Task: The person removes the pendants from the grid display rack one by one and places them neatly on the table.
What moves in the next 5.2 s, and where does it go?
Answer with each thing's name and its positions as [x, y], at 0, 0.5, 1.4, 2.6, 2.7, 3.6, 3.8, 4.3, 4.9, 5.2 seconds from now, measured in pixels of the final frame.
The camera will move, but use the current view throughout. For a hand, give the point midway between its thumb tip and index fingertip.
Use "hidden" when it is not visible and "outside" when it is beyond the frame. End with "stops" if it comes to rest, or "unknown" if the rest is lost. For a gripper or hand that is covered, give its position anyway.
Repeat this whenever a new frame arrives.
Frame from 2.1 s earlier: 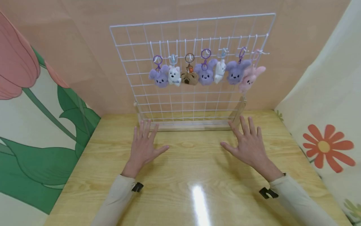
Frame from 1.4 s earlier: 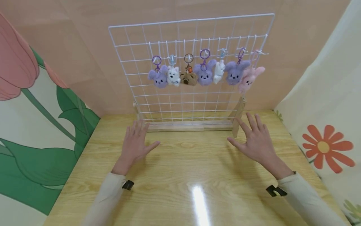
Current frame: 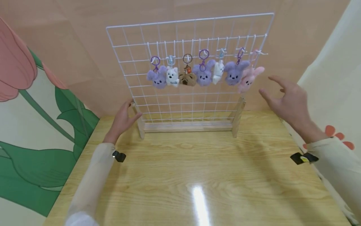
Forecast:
pink plush bunny pendant: [248, 79] [248, 79] [247, 80] [250, 81] [250, 81] [259, 92] [256, 101] [256, 119] [251, 134] [249, 145]
right hand: [272, 83] [271, 64] [262, 56] [270, 53] [271, 54] [278, 65] [276, 76] [273, 99] [268, 120] [266, 131]

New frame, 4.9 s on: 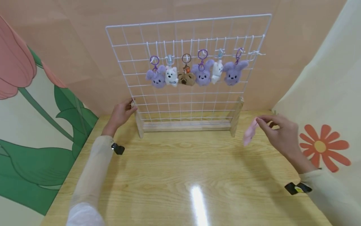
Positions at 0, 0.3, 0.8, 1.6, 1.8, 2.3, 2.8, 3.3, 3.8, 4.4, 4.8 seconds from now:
pink plush bunny pendant: [249, 134] [247, 145] [248, 154] [240, 152] [239, 152] [234, 153] stops
right hand: [265, 119] [263, 130] [262, 143] [250, 138] [246, 137] [238, 136] [234, 140] [235, 140] [240, 129] [249, 105] [256, 82]

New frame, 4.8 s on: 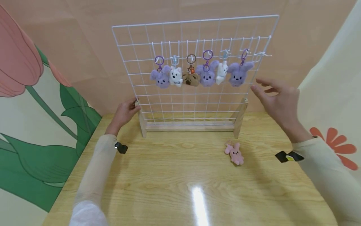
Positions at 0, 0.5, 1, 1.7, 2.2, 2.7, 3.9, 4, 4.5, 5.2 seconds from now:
purple plush bunny pendant: [239, 73] [239, 73] [239, 73] [238, 75] [237, 74] [237, 75] [240, 76] [241, 76] [242, 81] [240, 98]
right hand: [261, 83] [261, 64] [253, 59] [250, 58] [250, 58] [249, 58] [255, 58] [256, 58] [255, 62] [252, 82]

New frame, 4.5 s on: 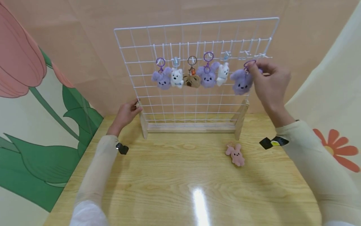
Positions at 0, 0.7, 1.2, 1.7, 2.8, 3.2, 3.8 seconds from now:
purple plush bunny pendant: [243, 82] [241, 99] [235, 114] [229, 126] [221, 154] [222, 160] [220, 158]
right hand: [255, 64] [252, 83] [245, 101] [238, 115] [229, 145] [228, 151] [226, 146]

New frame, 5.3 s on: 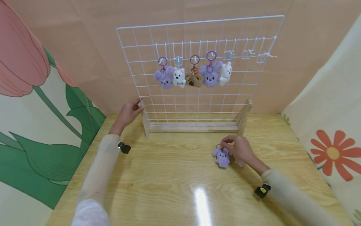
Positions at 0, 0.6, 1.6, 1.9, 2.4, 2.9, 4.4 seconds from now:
right hand: [228, 143] [231, 125] [241, 83] [242, 72] [238, 62] [234, 58] [237, 58]

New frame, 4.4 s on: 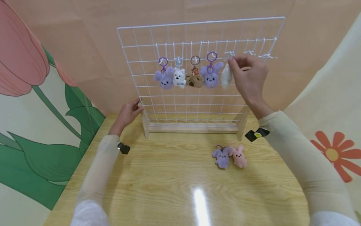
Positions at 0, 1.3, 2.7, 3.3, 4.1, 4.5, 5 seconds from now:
white plush dog pendant: [226, 77] [225, 102] [219, 132] [211, 146] [207, 163] [207, 163] [206, 159]
right hand: [237, 59] [235, 88] [228, 123] [220, 138] [216, 156] [215, 156] [214, 151]

